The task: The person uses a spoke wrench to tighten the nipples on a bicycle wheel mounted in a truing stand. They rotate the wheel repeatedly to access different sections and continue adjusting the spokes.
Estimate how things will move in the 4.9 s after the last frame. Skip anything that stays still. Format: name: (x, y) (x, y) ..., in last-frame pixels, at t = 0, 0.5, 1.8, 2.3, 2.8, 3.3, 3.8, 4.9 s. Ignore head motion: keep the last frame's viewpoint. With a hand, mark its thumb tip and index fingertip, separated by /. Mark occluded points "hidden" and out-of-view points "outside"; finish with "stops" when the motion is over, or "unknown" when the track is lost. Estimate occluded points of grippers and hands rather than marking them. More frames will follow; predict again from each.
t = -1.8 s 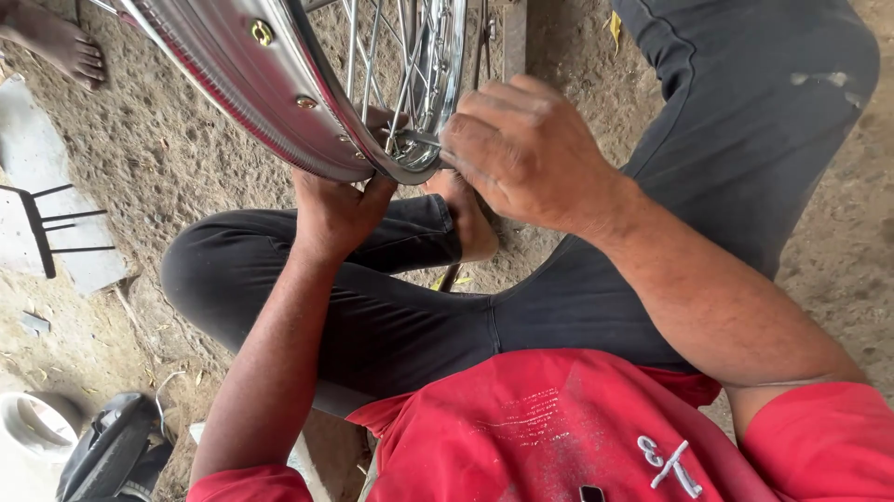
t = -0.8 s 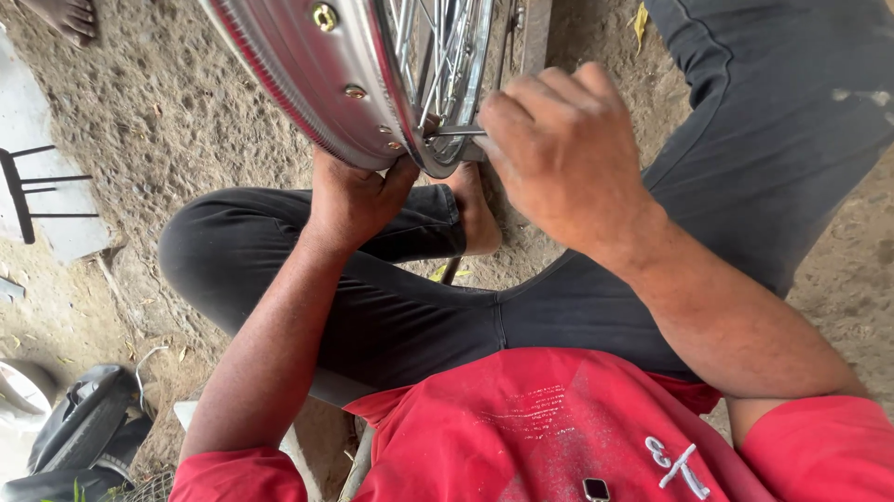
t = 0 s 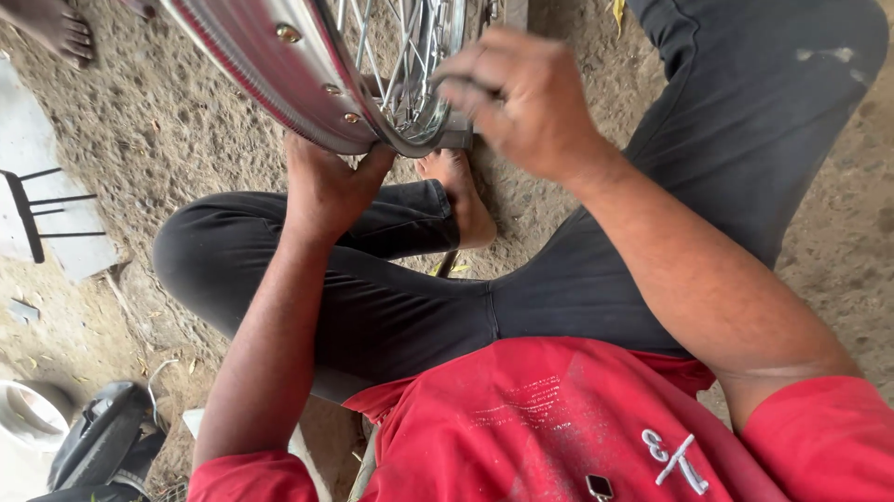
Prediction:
silver spoked wheel: (335, 67) (328, 63) (327, 69) (324, 61) (324, 61) (327, 60) (313, 41) (328, 42)
small metal spoke wrench: (472, 86) (473, 105) (484, 94) (461, 94) (475, 93) (430, 88) (465, 86) (483, 74)
left hand: (393, 141)/(386, 115) (407, 147)/(406, 105) (406, 144)/(402, 119) (415, 133)/(408, 87) (418, 128)/(410, 91) (405, 115)/(395, 69) (423, 107)/(396, 58) (418, 101)/(419, 55)
right hand: (449, 92)/(453, 87) (451, 121)/(451, 112) (474, 95)/(487, 92) (462, 96)/(477, 88) (458, 102)/(458, 93) (446, 91)/(465, 105) (450, 101)/(445, 70) (452, 67)/(460, 56)

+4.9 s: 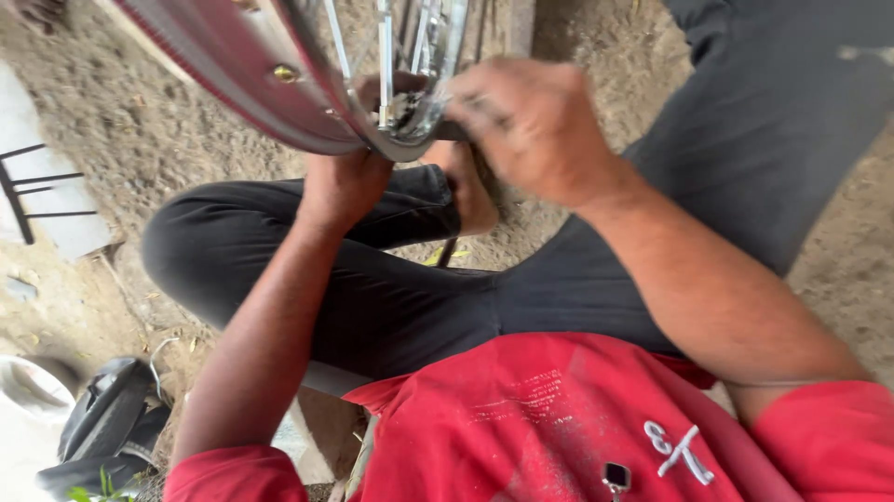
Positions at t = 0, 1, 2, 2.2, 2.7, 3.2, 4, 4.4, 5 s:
silver spoked wheel: (314, 67) (300, 74) (315, 76) (345, 81) (346, 100) (353, 86) (386, 80) (377, 84) (379, 89)
small metal spoke wrench: (478, 107) (447, 107) hidden hidden (498, 60) (483, 92) stops
left hand: (411, 125)/(411, 79) (399, 147)/(397, 121) (403, 130)/(390, 86) (397, 134)/(398, 95) (364, 158)/(369, 152) (248, 34)/(233, 26) (375, 160)/(345, 108) (370, 166)/(359, 141) (375, 167)/(362, 146)
right hand: (445, 100)/(454, 89) (425, 125)/(423, 120) (437, 127)/(443, 90) (447, 113)/(444, 87) (488, 78)/(499, 67) (460, 111)/(482, 105) (460, 104)/(460, 85) (470, 104)/(469, 85) (473, 105)/(468, 85)

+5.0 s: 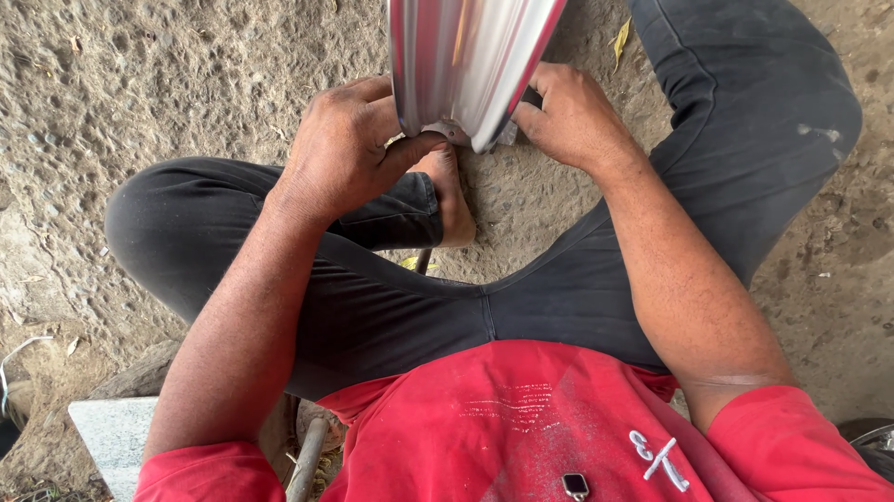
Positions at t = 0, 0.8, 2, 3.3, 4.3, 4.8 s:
silver spoked wheel: (467, 64) (453, 45) (433, 60) (411, 42) (428, 57) (412, 59)
left hand: (441, 143)/(430, 119) (435, 120)/(396, 63) (432, 138)/(421, 119) (447, 121)/(449, 88) (447, 125)/(448, 111) (434, 122)/(443, 107)
right hand: (518, 106)/(512, 88) (500, 104)/(518, 106) (498, 102)/(510, 96) (500, 73)/(492, 77) (496, 102)/(522, 88) (478, 94)/(512, 102)

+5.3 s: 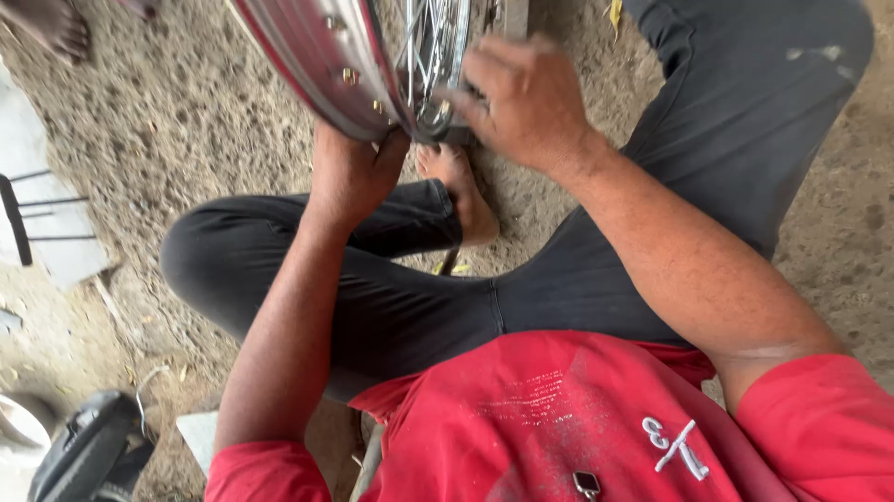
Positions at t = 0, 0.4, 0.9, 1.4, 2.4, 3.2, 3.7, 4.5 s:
silver spoked wheel: (363, 61) (360, 62) (356, 58) (367, 44) outside outside outside (422, 42)
small metal spoke wrench: (471, 78) (476, 79) (484, 65) (467, 108) hidden (496, 82) (497, 81) (506, 82)
left hand: (402, 126)/(406, 111) (410, 130)/(408, 105) (412, 127)/(413, 95) (408, 129)/(407, 110) (427, 119)/(419, 94) unknown
right hand: (440, 96)/(486, 97) (464, 81)/(473, 73) (487, 70)/(479, 57) (460, 119)/(465, 113) (479, 95)/(475, 93) (479, 95)/(480, 82) (474, 88)/(477, 77) (489, 90)/(492, 87)

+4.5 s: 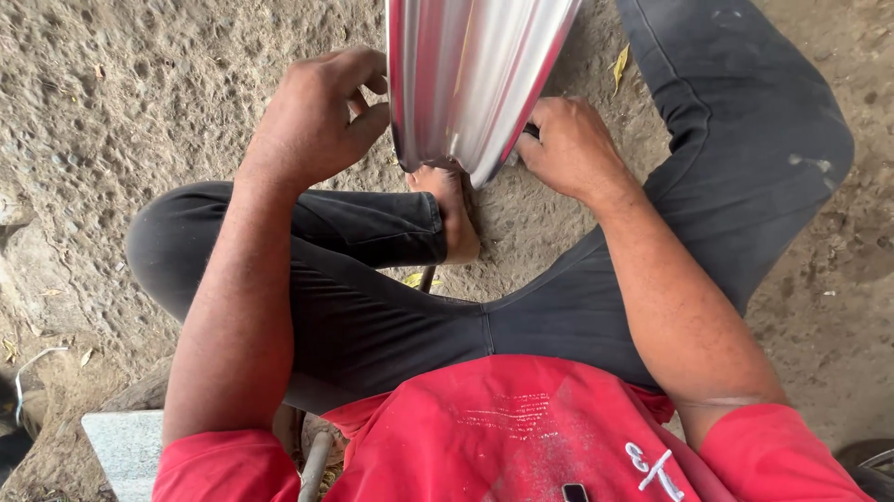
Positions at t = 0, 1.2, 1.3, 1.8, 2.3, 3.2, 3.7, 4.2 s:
silver spoked wheel: (469, 81) (453, 88) (451, 92) (462, 96) (455, 96) (446, 96) outside outside
left hand: (383, 101)/(381, 79) (384, 114)/(381, 96) (387, 116)/(384, 96) (387, 119)/(381, 104) (386, 122)/(385, 103) (422, 186)/(414, 130) (439, 170)/(416, 138) (442, 169)/(417, 144)
right hand: (514, 134)/(516, 131) (507, 138)/(512, 119) (507, 137)/(511, 119) (509, 139)/(508, 120) (506, 139)/(507, 119) (506, 138)/(512, 130) (523, 119)/(517, 108) (513, 127)/(509, 119)

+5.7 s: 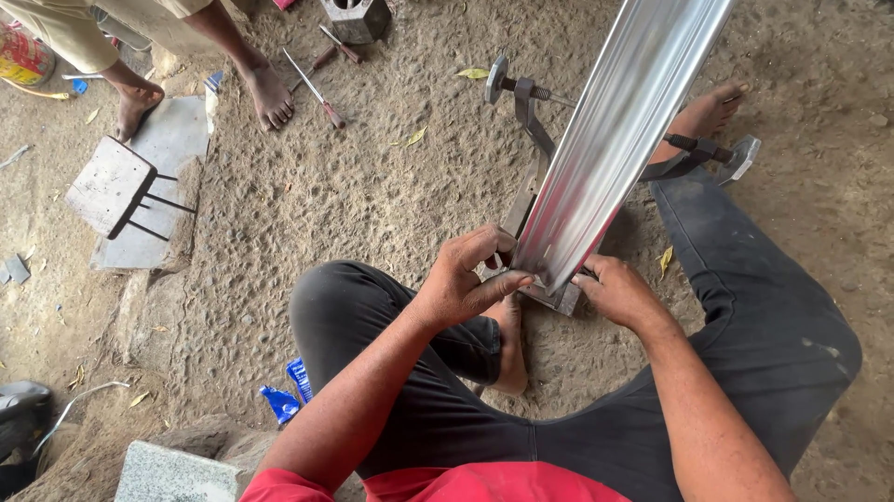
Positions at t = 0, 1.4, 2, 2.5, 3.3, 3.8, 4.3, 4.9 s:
left hand: (531, 287)/(516, 257) (529, 280)/(518, 265) (610, 90)/(591, 114) (501, 289)/(508, 269) (521, 290)/(518, 256) (524, 288)/(516, 264) (528, 288)/(521, 272) (526, 287)/(512, 273)

